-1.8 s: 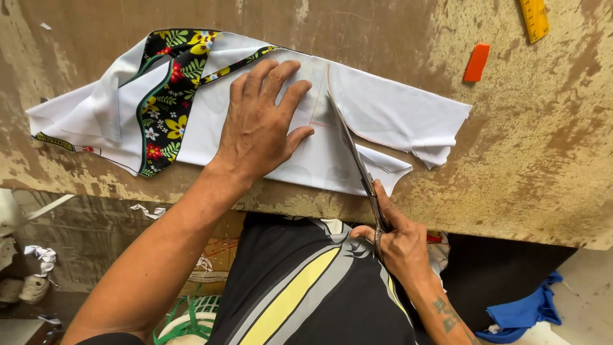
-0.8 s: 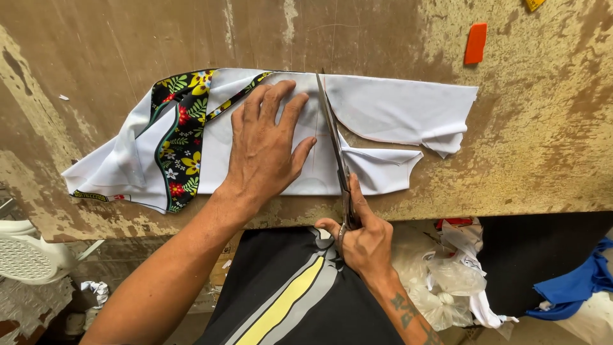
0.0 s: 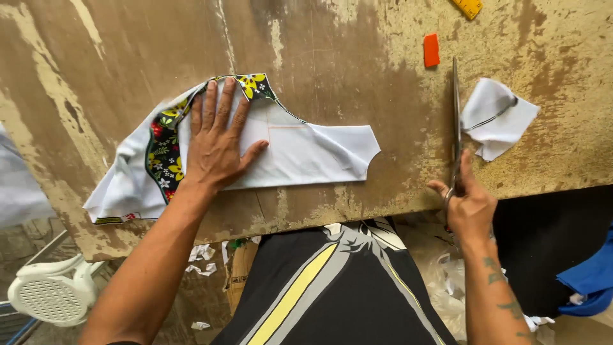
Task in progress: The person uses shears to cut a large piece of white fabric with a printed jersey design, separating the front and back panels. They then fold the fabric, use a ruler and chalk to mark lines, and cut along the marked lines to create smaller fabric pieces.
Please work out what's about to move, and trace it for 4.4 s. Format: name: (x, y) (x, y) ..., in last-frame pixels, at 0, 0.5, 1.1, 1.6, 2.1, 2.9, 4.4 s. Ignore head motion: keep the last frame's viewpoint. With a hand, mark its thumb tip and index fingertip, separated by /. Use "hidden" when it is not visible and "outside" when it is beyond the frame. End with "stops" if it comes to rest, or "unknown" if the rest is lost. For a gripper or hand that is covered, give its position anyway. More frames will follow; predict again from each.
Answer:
large metal shears: (457, 149) (462, 119) (472, 128) stops
white jersey back panel with black lettering: (239, 153) (236, 165) (236, 165) (231, 167) (245, 167) (259, 135) (167, 168)
left hand: (269, 139)/(251, 94) (322, 145)/(326, 134) (335, 142)/(343, 115) (331, 140)/(336, 116) (232, 140)/(229, 123) (257, 91)/(252, 83) (307, 175)/(308, 167)
right hand: (431, 185)/(465, 149) (449, 175)/(470, 124) (390, 145)/(421, 112) (361, 160)/(373, 137) (382, 142)/(395, 120) (376, 124)/(392, 100) (428, 130)/(446, 108)

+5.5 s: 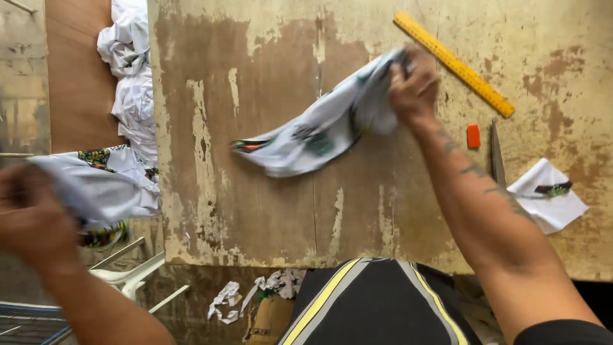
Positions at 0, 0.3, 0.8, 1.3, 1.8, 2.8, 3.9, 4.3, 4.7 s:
white jersey back panel with black lettering: (326, 129) (413, 84) stops
white jersey front panel with green logo and floral trim: (81, 196) (258, 227) (354, 168) (336, 227) (321, 202) (323, 222) (331, 222) (328, 213) (336, 211)
left hand: (34, 169)/(35, 173) (323, 209)/(320, 200) (241, 157)/(243, 147) (282, 247)/(279, 229) (314, 228)/(296, 181) (341, 173)/(336, 164) (365, 184)/(363, 181) (441, 205)/(441, 198) (446, 211)/(450, 195)
right hand: (393, 66)/(401, 56) (328, 237)/(327, 156) (474, 172)/(450, 155) (405, 251)/(409, 237) (383, 225)/(384, 201) (434, 213)/(450, 212) (435, 236)/(446, 243) (445, 236)/(447, 248) (446, 239)/(448, 248)

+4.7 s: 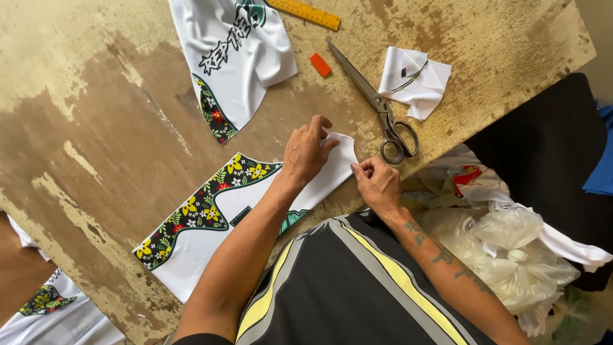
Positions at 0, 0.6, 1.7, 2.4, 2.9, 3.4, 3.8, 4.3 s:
large metal shears: (379, 105) (379, 105) (379, 105) (379, 105) (379, 105) (379, 105) (363, 95) (385, 42)
yellow ruler: (302, 11) (302, 11) (302, 11) (302, 11) (302, 11) outside (280, 139) (292, 203)
small white fabric offcut: (415, 82) (415, 82) (415, 82) (415, 82) (415, 82) (415, 82) (418, 78) (424, 35)
left hand: (335, 142)/(328, 127) (335, 139)/(334, 123) (241, 177)/(237, 176) (262, 188)/(252, 175) (336, 189)/(339, 167) (297, 174)/(285, 161) (273, 181)/(265, 156) (289, 207)/(296, 186)
right hand: (353, 165)/(361, 171) (355, 162)/(363, 174) (342, 135)/(350, 133) (344, 153)/(354, 129) (350, 97)/(352, 84) (334, 49)/(340, 42) (346, 108)/(352, 80) (311, 68)/(317, 53)

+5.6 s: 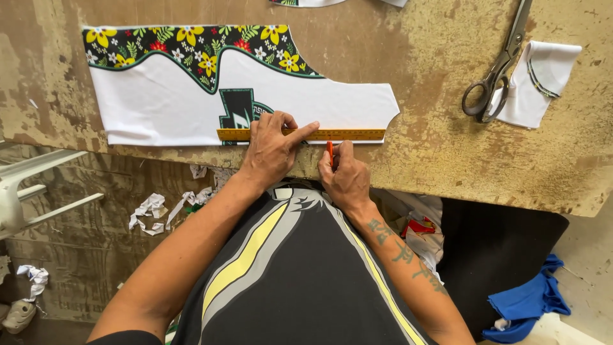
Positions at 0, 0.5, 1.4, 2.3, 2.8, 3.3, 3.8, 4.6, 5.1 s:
large metal shears: (505, 56) (505, 56) (505, 56) (505, 56) (505, 56) (505, 56) (505, 56) (510, 79) (448, 175)
yellow ruler: (302, 135) (302, 134) (274, 71) (277, 81) stops
orange tailor's chalk: (330, 152) (326, 152) (353, 168) (331, 136) (351, 124) (364, 114) (393, 109) (439, 136) (439, 136)
white jersey front panel with green logo and floral trim: (238, 91) (238, 91) (238, 91) (238, 91) (238, 91) (238, 91) (238, 91) (277, 109) (293, 111)
left hand: (297, 138)/(317, 126) (300, 141)/(315, 126) (272, 84)/(288, 64) (298, 145)/(316, 145) (300, 145)/(317, 144) (301, 143)/(318, 143) (304, 137)/(330, 135) (321, 147)/(345, 126) (375, 101)/(406, 92)
right hand: (325, 154)/(331, 155) (325, 154)/(329, 154) (349, 171)/(351, 168) (327, 135)/(336, 141) (350, 124)/(355, 132) (362, 116)/(365, 126) (396, 113)/(394, 122) (490, 111)/(514, 86) (448, 200)/(444, 168)

